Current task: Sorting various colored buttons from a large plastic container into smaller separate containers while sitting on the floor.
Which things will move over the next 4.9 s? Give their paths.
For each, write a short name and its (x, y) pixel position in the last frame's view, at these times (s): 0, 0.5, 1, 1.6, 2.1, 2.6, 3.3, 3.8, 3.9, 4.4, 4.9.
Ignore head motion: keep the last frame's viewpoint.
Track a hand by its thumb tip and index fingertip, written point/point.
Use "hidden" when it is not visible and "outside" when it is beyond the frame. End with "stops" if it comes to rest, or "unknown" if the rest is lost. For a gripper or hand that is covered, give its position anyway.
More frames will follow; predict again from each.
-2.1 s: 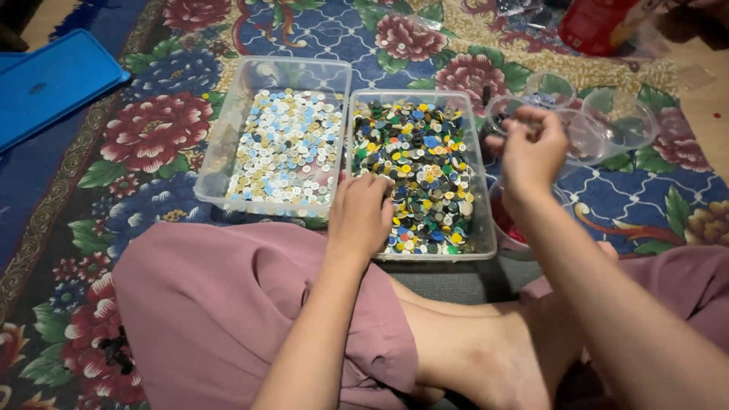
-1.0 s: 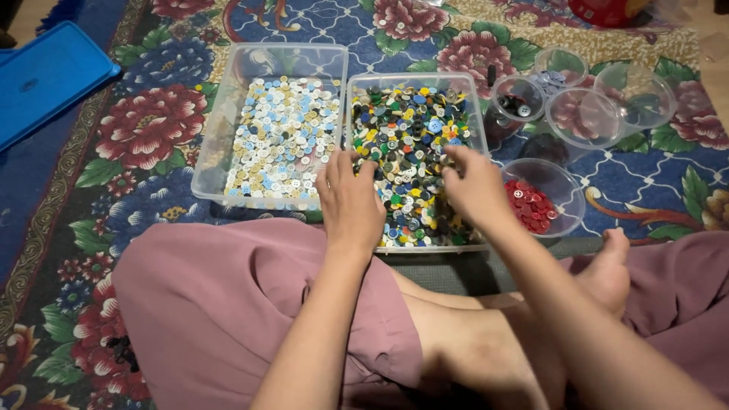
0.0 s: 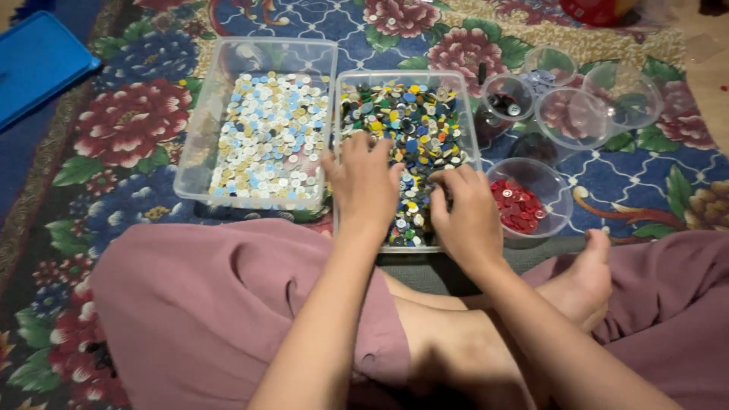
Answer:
handful of dark buttons: hidden (379, 143) (281, 136) (326, 129) (364, 123) (377, 165) (384, 179) (376, 172) (375, 170) (379, 162) (384, 154)
left hand: (398, 168)/(390, 147) (390, 143)/(384, 140) (293, 131)/(289, 126) (338, 108)/(336, 102) (355, 103)/(358, 113) (368, 148)/(370, 154) (376, 153)/(387, 159) (390, 163)/(393, 166) (388, 166)/(393, 163) (398, 155)/(399, 155) (413, 154)/(405, 153)
right hand: (437, 192)/(431, 184) (435, 192)/(427, 186) (429, 195)/(423, 190) (433, 194)/(425, 189) (434, 187)/(426, 180) (429, 182)/(424, 174) (435, 158)/(422, 148) (413, 172)/(410, 172) (419, 169)/(417, 168) (451, 148)/(442, 150) (440, 104)/(442, 100)

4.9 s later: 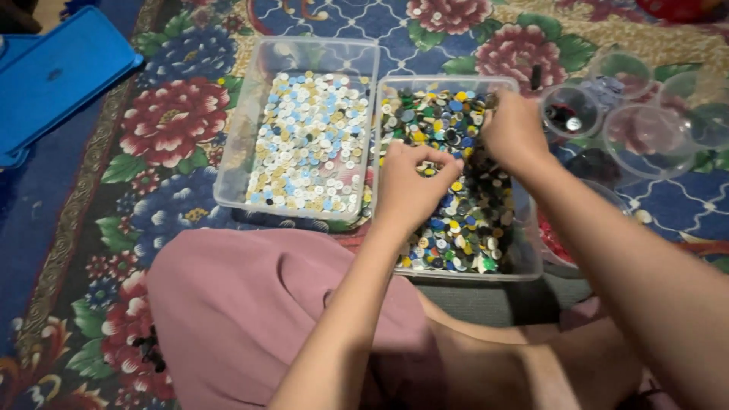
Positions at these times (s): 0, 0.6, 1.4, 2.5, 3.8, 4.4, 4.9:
handful of dark buttons: (428, 169) (426, 174) hidden hidden (131, 257) (66, 361) (101, 361)
left hand: (460, 171)/(451, 168) (417, 157)/(433, 154) (408, 155)/(423, 185) (428, 200)/(421, 216) (52, 279)/(108, 263) (20, 365)/(47, 356) (54, 359)/(82, 353)
right hand: (491, 111)/(493, 105) (500, 114)/(493, 129) (481, 108)/(484, 109) (468, 101)/(455, 90) (112, 248)/(99, 253) (59, 382)/(70, 372) (104, 340)/(110, 336)

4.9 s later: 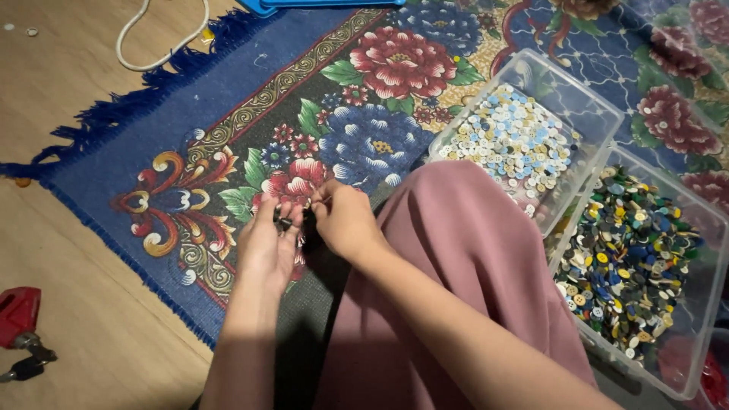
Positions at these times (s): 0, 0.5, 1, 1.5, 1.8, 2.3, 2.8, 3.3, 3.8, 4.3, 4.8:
handful of dark buttons: (282, 220) (288, 222) (303, 232) stops
left hand: (265, 195)/(276, 204) (262, 208)/(284, 214) (278, 227)/(289, 202) (273, 200)/(284, 188) (293, 201)/(290, 189) (618, 252)/(612, 249) (594, 277)/(596, 269) (599, 262)/(618, 255) (600, 265)/(603, 269) (597, 279)/(601, 268) (585, 291)/(593, 287)
right hand: (315, 207)/(315, 207) (321, 209)/(313, 206) (333, 214)/(316, 209) (328, 222)/(309, 217) (379, 233)/(365, 214) (660, 305)/(659, 290) (690, 319)/(690, 297) (645, 330)/(642, 306) (657, 315)/(636, 292) (649, 332)/(640, 310) (633, 322)/(618, 303)

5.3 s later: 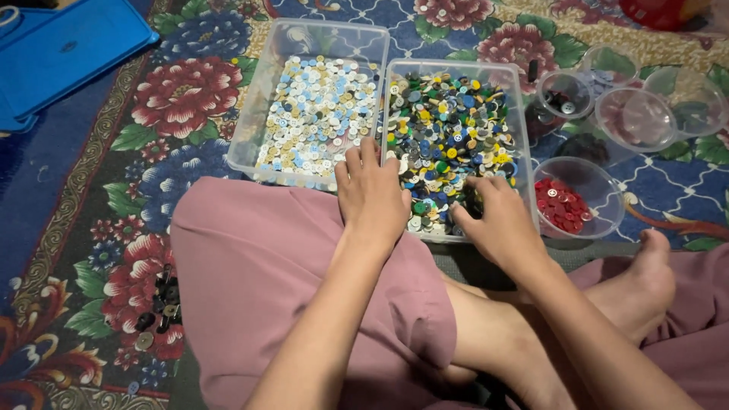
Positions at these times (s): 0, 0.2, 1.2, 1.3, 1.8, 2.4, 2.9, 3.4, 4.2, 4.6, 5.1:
heap of mixed colored buttons: (451, 146) (451, 146) (458, 143) (458, 141) (467, 133) stops
left hand: (402, 192)/(393, 175) (408, 193)/(402, 189) (437, 155)/(410, 161) (442, 142)/(413, 163) (434, 99)/(435, 114) (438, 157)/(445, 151) (426, 177)/(432, 176) (464, 154)/(438, 151) (416, 166)/(413, 158) (407, 165)/(407, 151) (410, 169)/(413, 150)
right hand: (454, 206)/(467, 182) (459, 219)/(454, 194) (477, 178)/(495, 170) (469, 170)/(491, 169) (511, 97)/(493, 115) (493, 182)/(485, 164) (454, 195)/(452, 190) (535, 162)/(535, 171) (457, 156)/(452, 148) (453, 154)/(456, 155) (448, 158)/(453, 158)

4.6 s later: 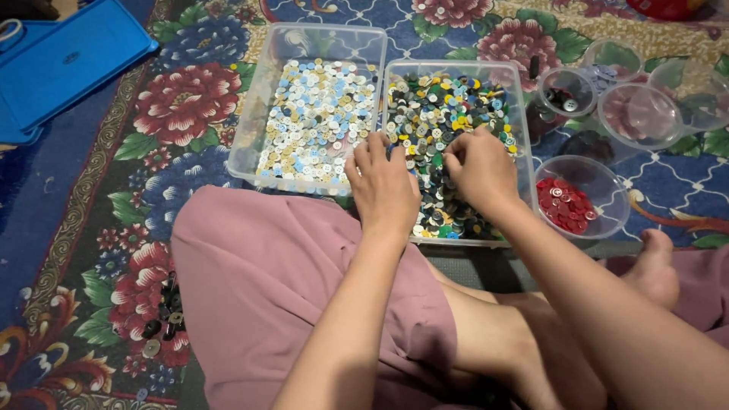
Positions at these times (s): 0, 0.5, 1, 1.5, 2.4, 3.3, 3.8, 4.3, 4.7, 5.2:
left hand: (402, 172)/(402, 158) (406, 176)/(408, 157) (408, 176)/(408, 159) (413, 179)/(414, 154) (448, 226)/(468, 215) (430, 151)/(428, 158) (485, 175)/(484, 169) (429, 175)/(421, 178) (419, 175)/(435, 163) (434, 171)/(438, 167)
right hand: (449, 160)/(452, 160) (444, 164)/(450, 164) (480, 162)/(489, 168) (499, 126)/(492, 112) (587, 187)/(583, 181) (542, 180)/(537, 172) (522, 188)/(519, 181) (498, 179)/(496, 174) (444, 174)/(442, 167) (489, 188)/(493, 182)

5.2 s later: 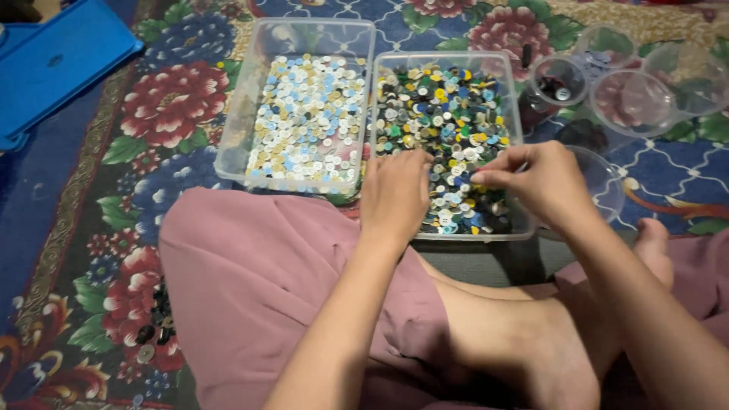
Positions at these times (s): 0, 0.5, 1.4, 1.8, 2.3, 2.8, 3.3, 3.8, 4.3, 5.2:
left hand: (425, 167)/(430, 162) (441, 161)/(434, 156) (445, 153)/(446, 165) (414, 170)/(406, 167) (428, 181)/(405, 181) (433, 133)/(428, 134) (414, 161)/(398, 148) (418, 137)/(392, 137) (420, 91)/(435, 100) (419, 170)/(393, 157)
right hand: (482, 182)/(486, 176) (539, 173)/(575, 192) (469, 167)/(466, 147) (559, 174)/(580, 187) (459, 192)/(487, 193) (507, 109)/(482, 127) (497, 159)/(492, 153) (462, 126)/(491, 145) (522, 75)/(493, 93) (473, 194)/(479, 178)

